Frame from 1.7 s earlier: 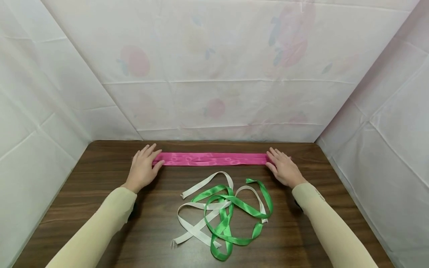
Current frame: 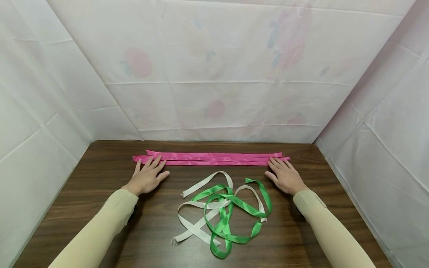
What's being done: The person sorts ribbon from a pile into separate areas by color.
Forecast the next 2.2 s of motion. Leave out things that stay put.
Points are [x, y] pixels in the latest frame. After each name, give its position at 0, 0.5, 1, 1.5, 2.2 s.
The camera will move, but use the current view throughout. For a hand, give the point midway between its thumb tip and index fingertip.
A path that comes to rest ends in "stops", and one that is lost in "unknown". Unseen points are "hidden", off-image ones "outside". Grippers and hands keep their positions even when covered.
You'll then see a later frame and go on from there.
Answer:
left hand: [160, 167] [160, 167] [159, 165] [162, 165] [173, 164]

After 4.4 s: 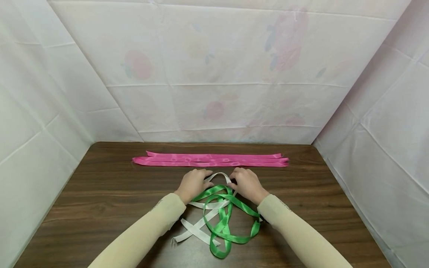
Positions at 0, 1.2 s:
white satin ribbon: [229, 195] [236, 186]
left hand: [207, 180] [200, 174]

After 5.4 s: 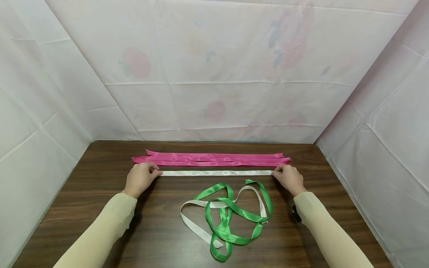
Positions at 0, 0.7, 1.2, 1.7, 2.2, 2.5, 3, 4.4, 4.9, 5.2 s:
white satin ribbon: [214, 205] [214, 205] [214, 205] [214, 205] [214, 205] [214, 205] [215, 205] [221, 222] stops
tangled green satin ribbon: [227, 216] [227, 216] [227, 216] [227, 216] [227, 216] [227, 216] [228, 216] [238, 232] [238, 234] [234, 237]
left hand: [153, 172] [150, 170] [154, 167] [163, 175] [174, 188] [179, 195] [183, 204] [186, 220] [188, 215] [189, 209]
right hand: [269, 174] [274, 171] [273, 166] [257, 171] [237, 179] [225, 188] [213, 202] [234, 231] [228, 224] [217, 219]

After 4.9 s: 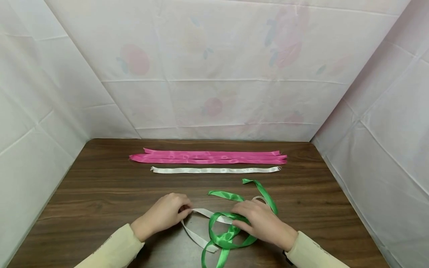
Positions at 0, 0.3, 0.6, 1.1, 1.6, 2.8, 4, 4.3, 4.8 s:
white satin ribbon: [218, 217] [216, 217] [213, 209] [212, 207] [210, 203] [213, 195] [216, 198] [215, 200] [215, 208]
left hand: [185, 212] [187, 206] [189, 204] [190, 204] [190, 205] [170, 196] [155, 193] [149, 195] [145, 197]
right hand: [225, 220] [214, 216] [203, 210] [197, 208] [201, 204] [235, 199] [262, 209] [265, 212] [264, 225]

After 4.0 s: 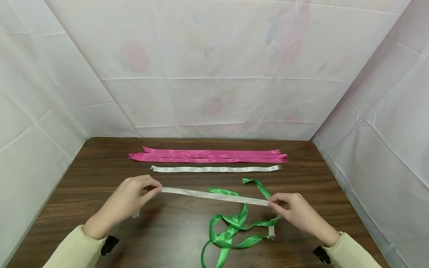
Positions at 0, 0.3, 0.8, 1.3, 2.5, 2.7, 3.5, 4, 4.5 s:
white satin ribbon: [216, 197] [215, 199] [215, 207] [214, 208] [212, 198] [212, 196] [213, 187] [215, 179] [216, 177]
left hand: [155, 192] [149, 194] [144, 196] [138, 199] [129, 200] [129, 199] [126, 191] [133, 183] [140, 180]
right hand: [262, 208] [265, 211] [265, 224] [268, 224] [281, 200] [282, 197] [286, 185] [285, 176] [280, 176]

